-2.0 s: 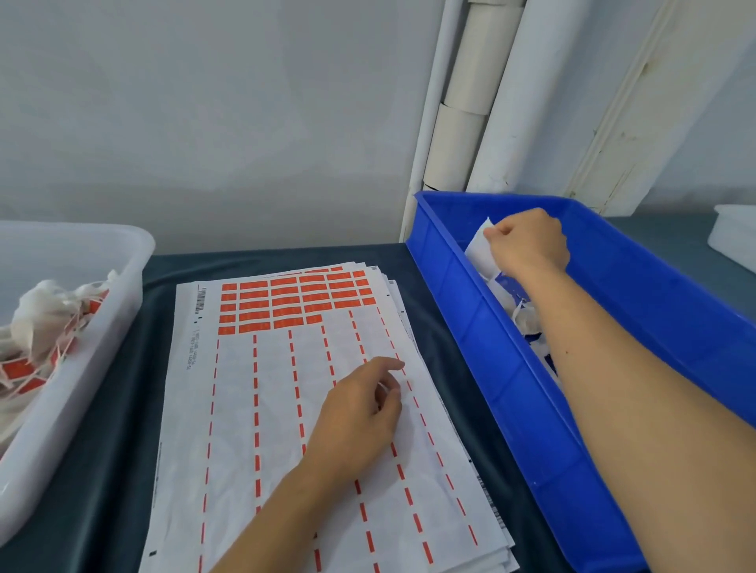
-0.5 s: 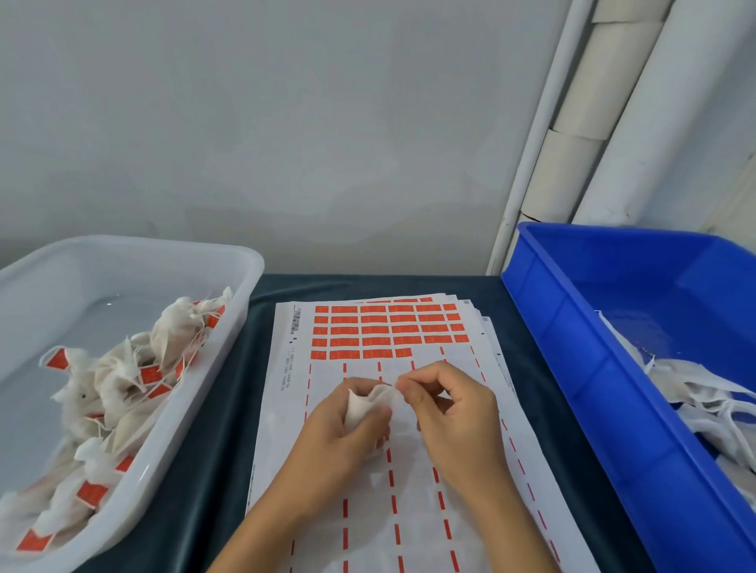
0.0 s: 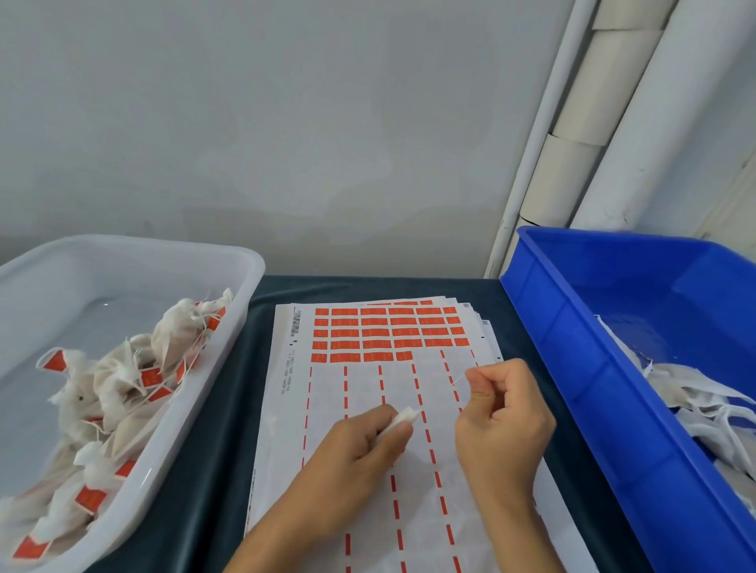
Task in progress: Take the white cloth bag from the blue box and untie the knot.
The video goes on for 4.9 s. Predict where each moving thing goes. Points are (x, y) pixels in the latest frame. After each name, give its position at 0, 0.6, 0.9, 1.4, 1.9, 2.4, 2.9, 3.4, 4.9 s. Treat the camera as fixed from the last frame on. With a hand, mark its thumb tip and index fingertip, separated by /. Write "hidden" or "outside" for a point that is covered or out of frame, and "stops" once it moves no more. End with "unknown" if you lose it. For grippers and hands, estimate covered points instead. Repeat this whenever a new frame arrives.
white cloth drawstring bag: (397, 424) (349, 401) (368, 400) (375, 422) (374, 419) (376, 413) (362, 404) (373, 406) (365, 410)
left hand: (412, 417)/(403, 456) (353, 371)/(380, 382) (374, 380)/(396, 407) (390, 414)/(395, 432) (382, 408)/(393, 417) (384, 402)/(391, 400) (371, 389)/(380, 399) (387, 399)/(395, 424) (383, 393)/(387, 413)
right hand: (471, 372)/(474, 382) (386, 400)/(385, 405) (384, 406)/(384, 410) (392, 396)/(390, 399) (391, 393)/(389, 400) (391, 392)/(384, 395) (388, 395)/(381, 384) (392, 394)/(389, 389) (395, 403)/(391, 403)

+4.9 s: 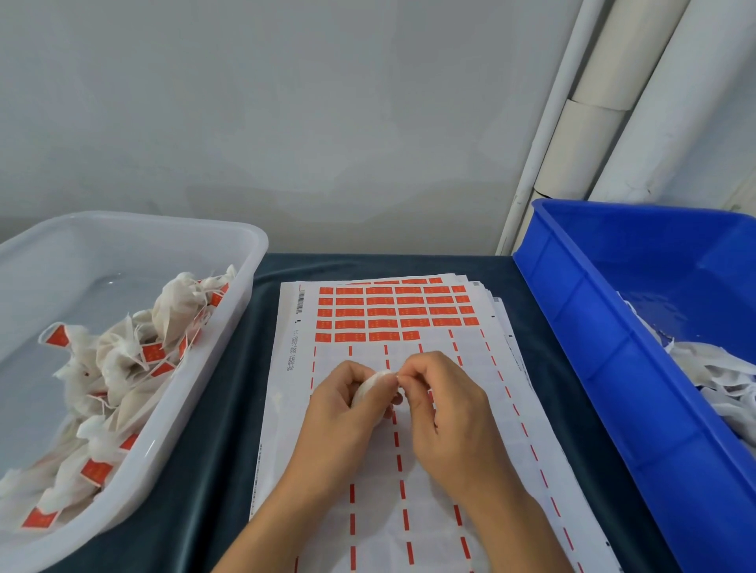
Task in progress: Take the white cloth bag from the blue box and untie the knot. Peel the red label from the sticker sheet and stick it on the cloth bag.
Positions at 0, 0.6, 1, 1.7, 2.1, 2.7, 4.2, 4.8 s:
white cloth drawstring bag: (371, 386) (378, 401) (380, 407) (369, 407) (390, 420) (378, 418) stops
left hand: (390, 369)/(394, 390) (404, 386)/(413, 400) (416, 396)/(417, 405) (392, 389)/(404, 406) (384, 370)/(394, 380) (371, 361)/(377, 367) stops
right hand: (402, 380)/(399, 380) (436, 364)/(431, 376) (450, 368)/(446, 371) (445, 371)/(444, 369) (427, 359)/(424, 349) (386, 326)/(419, 328) (382, 322)/(399, 333) (375, 318)/(392, 329)

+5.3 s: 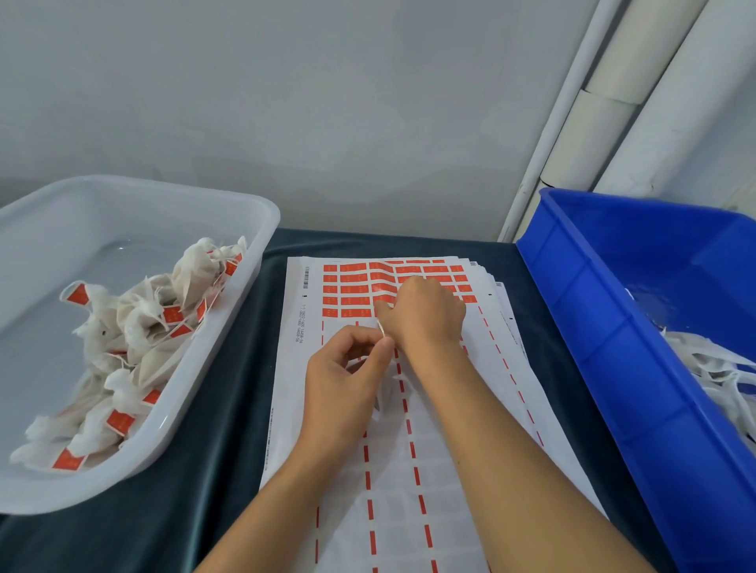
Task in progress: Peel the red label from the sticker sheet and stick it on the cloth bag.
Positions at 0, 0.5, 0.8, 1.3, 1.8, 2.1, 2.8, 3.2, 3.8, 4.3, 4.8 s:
red label sticker: (404, 311) (404, 311) (404, 311) (404, 311) (404, 311) (404, 311) (404, 311) (404, 311) (395, 308) (415, 299) (441, 298)
right hand: (381, 296)/(401, 301) (379, 299)/(396, 301) (376, 297)/(396, 294) (382, 299)/(395, 297) (385, 300)/(403, 309) (383, 297)/(401, 307) (389, 296)/(401, 319) (390, 297)/(404, 319) (393, 299)/(403, 315) (422, 284)/(422, 299) (444, 306)/(440, 307)

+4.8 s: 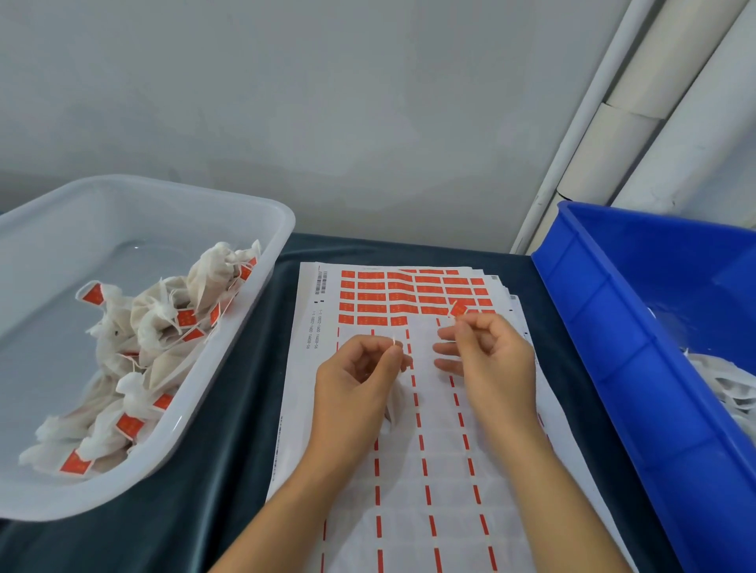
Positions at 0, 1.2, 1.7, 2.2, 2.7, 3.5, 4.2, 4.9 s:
white cloth drawstring bag: (391, 403) (386, 383) (381, 382) (391, 405) (398, 426) (390, 431) (393, 427) (396, 431)
red label sticker: (457, 311) (466, 317) (468, 319) (439, 348) (430, 354) (420, 358) stops
left hand: (397, 340)/(402, 343) (415, 360)/(422, 370) (412, 357)/(419, 369) (405, 345)/(416, 354) (411, 349)/(425, 357) (402, 350)/(424, 363) (404, 342)/(419, 351) (416, 350)/(420, 354)
right hand: (460, 319)/(456, 319) (443, 350)/(458, 324) (451, 342)/(463, 325) (438, 348)/(442, 329) (433, 354)/(425, 347) (422, 360)/(420, 355) (449, 353)/(433, 336) (430, 360)/(422, 363)

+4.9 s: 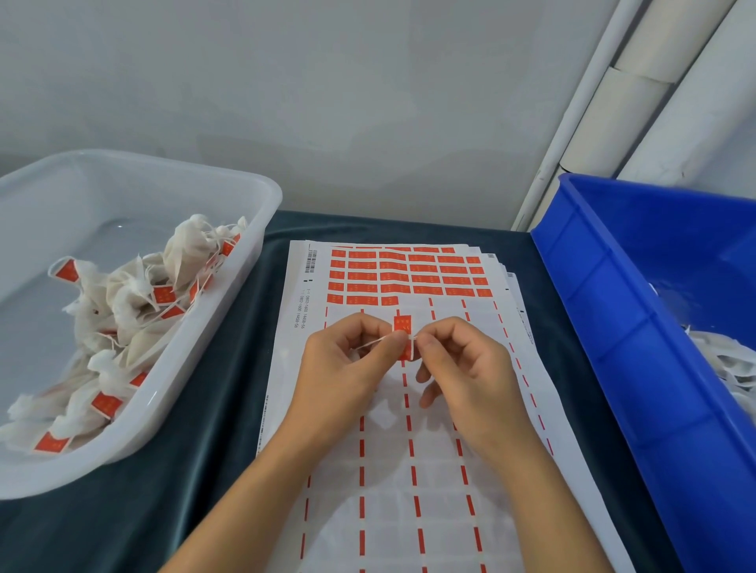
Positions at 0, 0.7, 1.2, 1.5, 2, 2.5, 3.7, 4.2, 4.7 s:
red label sticker: (403, 336) (403, 335) (405, 339) (412, 341) (410, 343) (417, 353) (415, 354) (411, 341) (412, 352)
left hand: (404, 326)/(408, 330) (402, 325)/(406, 330) (401, 333)/(408, 344) (407, 337)/(394, 339) (412, 345)/(410, 325) (409, 341)/(411, 340) (408, 337)/(412, 339) (401, 331)/(409, 344) (409, 340)/(414, 351)
right hand: (420, 337)/(411, 340) (422, 334)/(416, 333) (414, 339)/(409, 335) (421, 338)/(414, 338) (420, 339)/(415, 336) (430, 330)/(421, 331) (426, 330)/(420, 334) (408, 346)/(414, 327) (419, 342)/(411, 344)

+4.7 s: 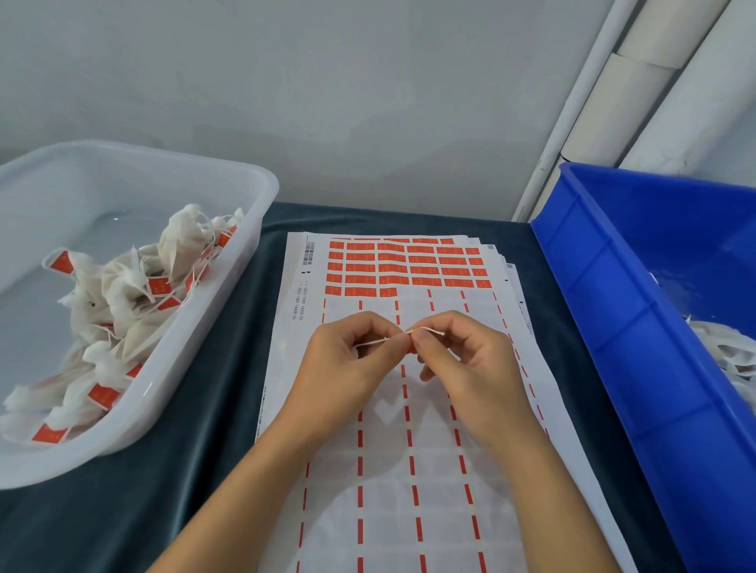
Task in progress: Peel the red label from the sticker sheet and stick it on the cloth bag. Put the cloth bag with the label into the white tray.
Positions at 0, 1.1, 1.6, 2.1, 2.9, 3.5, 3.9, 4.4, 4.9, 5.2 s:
white cloth drawstring bag: (385, 405) (387, 408) (386, 411) (383, 411) (252, 302) (145, 323) (140, 319) (140, 319) (140, 319) hidden
red label sticker: (410, 343) (411, 351) (405, 354) (405, 350) hidden hidden (157, 323) (157, 323) (157, 323) hidden
left hand: (407, 331)/(412, 342) (404, 341)/(407, 343) (400, 337)/(406, 344) (400, 334)/(401, 338) (255, 300)/(269, 265) (147, 316)/(166, 300) (288, 363)/(314, 341) (392, 426)/(408, 406) (502, 401)/(498, 356) (520, 409)/(515, 365)
right hand: (416, 333)/(409, 335) (414, 338)/(406, 344) (410, 341)/(404, 345) (408, 338)/(406, 338) (247, 323)/(246, 299) (137, 332)/(142, 295) (295, 340)/(281, 311) (401, 401)/(396, 401) (676, 223)/(646, 225) (650, 261)/(646, 240)

